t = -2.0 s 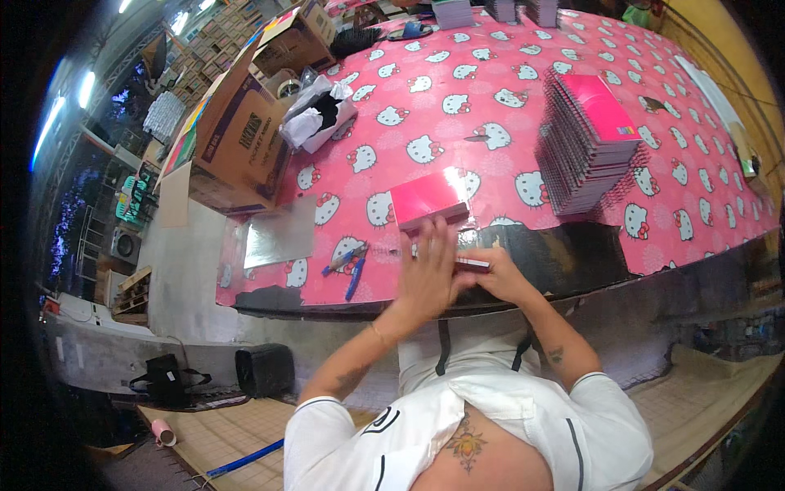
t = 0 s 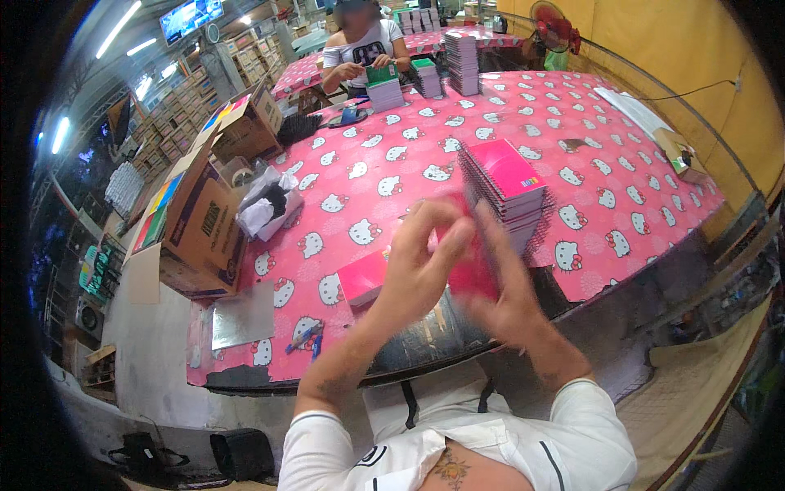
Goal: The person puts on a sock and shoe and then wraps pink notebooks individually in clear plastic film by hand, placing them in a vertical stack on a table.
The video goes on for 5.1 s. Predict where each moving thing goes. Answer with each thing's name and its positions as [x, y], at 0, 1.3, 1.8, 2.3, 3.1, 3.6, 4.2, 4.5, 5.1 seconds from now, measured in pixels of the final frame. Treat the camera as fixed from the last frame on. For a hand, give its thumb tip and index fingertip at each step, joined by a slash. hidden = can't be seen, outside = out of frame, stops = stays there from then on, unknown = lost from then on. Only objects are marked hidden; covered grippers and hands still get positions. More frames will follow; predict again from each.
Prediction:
pink spiral notebook: [466, 252] [504, 164] stops
black ankle sock: hidden hidden hidden hidden hidden [308, 347] [419, 290] [390, 305] [398, 302]
black ankle sock: hidden hidden hidden hidden hidden [301, 349] [414, 290] [381, 304] [391, 304]
crumpled clear plastic bag: hidden hidden hidden hidden hidden [286, 354] [300, 241] stops
left hand: [463, 227]/[453, 213] [327, 398]/[331, 392] [329, 411]/[334, 405] [326, 409]/[331, 403] [325, 409]/[330, 402] [312, 369]/[291, 352] [300, 228]/[295, 229] [376, 297]/[375, 289] [401, 319]/[392, 305]
right hand: [469, 270]/[483, 204] [400, 386]/[389, 379] [398, 391]/[388, 380] [401, 391]/[392, 381] [398, 391]/[392, 381] [322, 373]/[309, 326] [429, 281]/[424, 276] [394, 285]/[389, 291] [408, 290]/[398, 282]

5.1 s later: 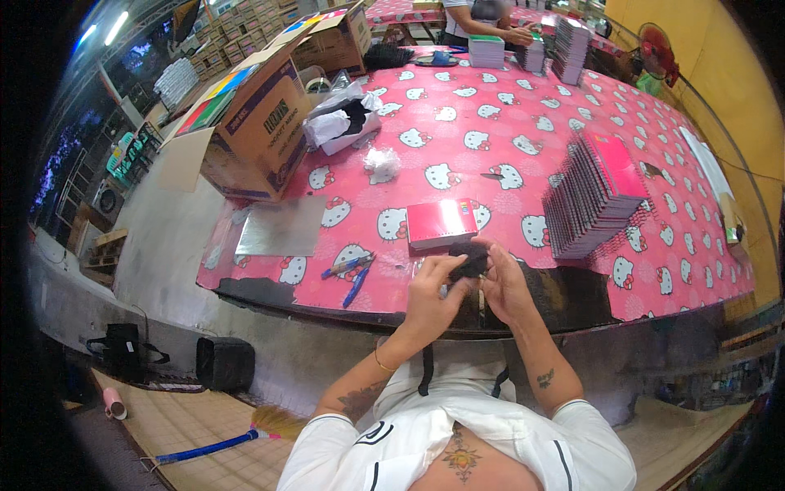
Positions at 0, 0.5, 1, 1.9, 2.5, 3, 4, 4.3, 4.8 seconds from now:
black ankle sock: [470, 260] [467, 271] [530, 249] [451, 279] [416, 278] [399, 320] [287, 388] [268, 357] [279, 371]
black ankle sock: [465, 260] [458, 271] [418, 262] [378, 261] stops
left hand: [467, 279]/[463, 261] [442, 251]/[455, 254] [399, 244]/[403, 242] [450, 269]/[454, 252] [368, 292]/[372, 268] [382, 339]/[361, 316] [259, 373]/[256, 371] [270, 366]/[272, 365] [261, 379]/[262, 376]
right hand: [488, 252]/[474, 239] [486, 268]/[477, 258] [547, 245]/[533, 232] [467, 279]/[462, 266] [477, 241]/[438, 253] [401, 274]/[396, 285] [275, 370]/[266, 359] [276, 360]/[271, 349] [285, 354]/[284, 348]

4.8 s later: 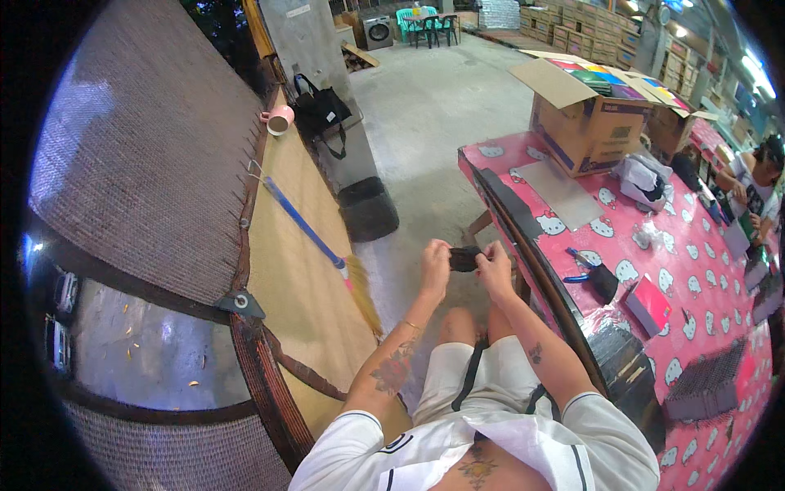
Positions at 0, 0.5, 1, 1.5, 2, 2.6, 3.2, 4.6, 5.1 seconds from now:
black ankle sock: [464, 259] [468, 261] [491, 264] [501, 290] [493, 298] [500, 310] hidden hidden hidden
left hand: [449, 248]/[450, 247] [459, 263]/[453, 257] [472, 269]/[468, 261] [479, 308]/[475, 298] [490, 274]/[487, 262] [437, 217]/[491, 223] [458, 229]/[476, 229] [462, 201]/[486, 189] [510, 343]/[512, 327]
right hand: [480, 257]/[484, 253] [471, 260]/[471, 247] [507, 268]/[507, 255] [518, 290]/[518, 277] [507, 307]/[507, 306] [518, 321]/[520, 326] [516, 336]/[519, 338] [464, 213]/[465, 180] [516, 269]/[512, 257]

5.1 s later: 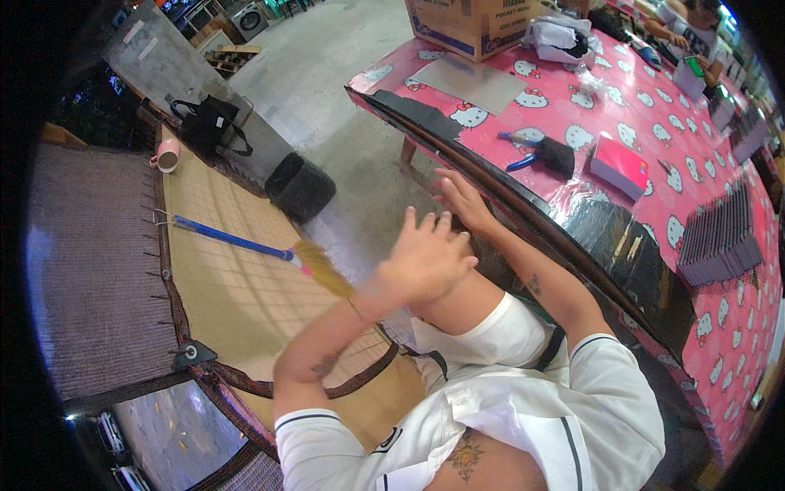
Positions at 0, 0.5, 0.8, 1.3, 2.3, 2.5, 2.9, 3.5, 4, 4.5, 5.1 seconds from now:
black ankle sock: hidden [422, 204] [428, 202] [424, 200] [419, 208] [412, 205] [418, 202] [433, 213] [423, 197] [417, 196] [396, 204]
left hand: [469, 265]/[465, 246] [398, 199]/[393, 193] [405, 195]/[407, 195] [402, 199]/[401, 199] [413, 235]/[408, 235] [409, 225]/[403, 216] [423, 219]/[422, 212] [425, 227]/[423, 227] [430, 239]/[424, 234] [404, 219]/[408, 217] [369, 202]/[384, 200]
right hand: [444, 180]/[436, 170] [443, 203]/[444, 193] [436, 188]/[433, 184] [441, 192]/[441, 188] [437, 204]/[437, 197] [433, 211]/[433, 205] [442, 215]/[442, 208] [450, 228]/[452, 215] [412, 193]/[413, 181] [416, 233]/[413, 222] [411, 232]/[410, 225]

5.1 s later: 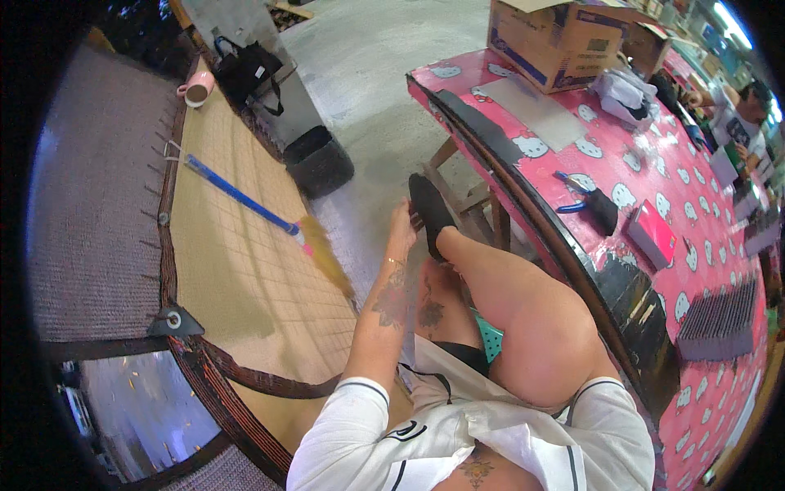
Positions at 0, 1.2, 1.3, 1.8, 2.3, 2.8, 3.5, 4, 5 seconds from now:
black ankle sock: [601, 211] [491, 215] [491, 216] [478, 230] [483, 236] [449, 250] [497, 252] [493, 223] [425, 243]
left hand: [404, 198]/[418, 200] [483, 218]/[474, 189] [481, 220]/[472, 191] [443, 230]/[431, 201] [436, 237]/[441, 211] [448, 239]/[442, 239] [458, 212]/[466, 213] [464, 206]/[462, 206] [411, 268]/[414, 241]
right hand: [441, 242]/[441, 234] [533, 212]/[516, 193] [529, 214]/[513, 196] [543, 212]/[531, 229] [532, 210]/[505, 210] [478, 228]/[468, 221] [512, 209]/[510, 220] [512, 183]/[500, 197] [447, 243]/[444, 234]

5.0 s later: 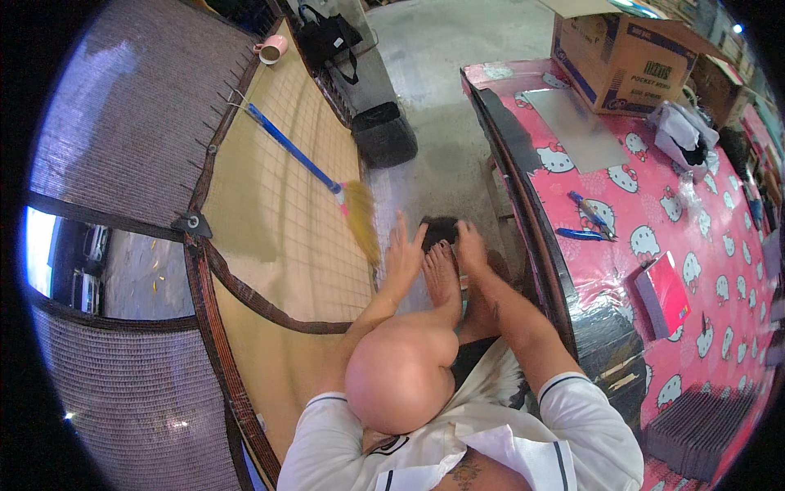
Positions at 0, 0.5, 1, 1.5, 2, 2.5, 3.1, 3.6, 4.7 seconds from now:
black ankle sock: [439, 231] [440, 253] [444, 256] [433, 260] [438, 255] [442, 255] [445, 235] [471, 252] hidden
left hand: [416, 249]/[424, 224] [411, 348]/[414, 331] [429, 248]/[430, 249] [417, 265]/[419, 266] [412, 329]/[410, 323] [404, 347]/[404, 339] [396, 335]/[398, 329] [406, 306]/[411, 302] [643, 300]/[658, 304]
right hand: [459, 237]/[460, 227] [459, 271]/[453, 263] [455, 234]/[454, 230] [450, 245]/[449, 246] [452, 263]/[452, 257] [453, 273]/[456, 269] [449, 270]/[456, 259] [463, 291]/[466, 281] [602, 344]/[615, 334]

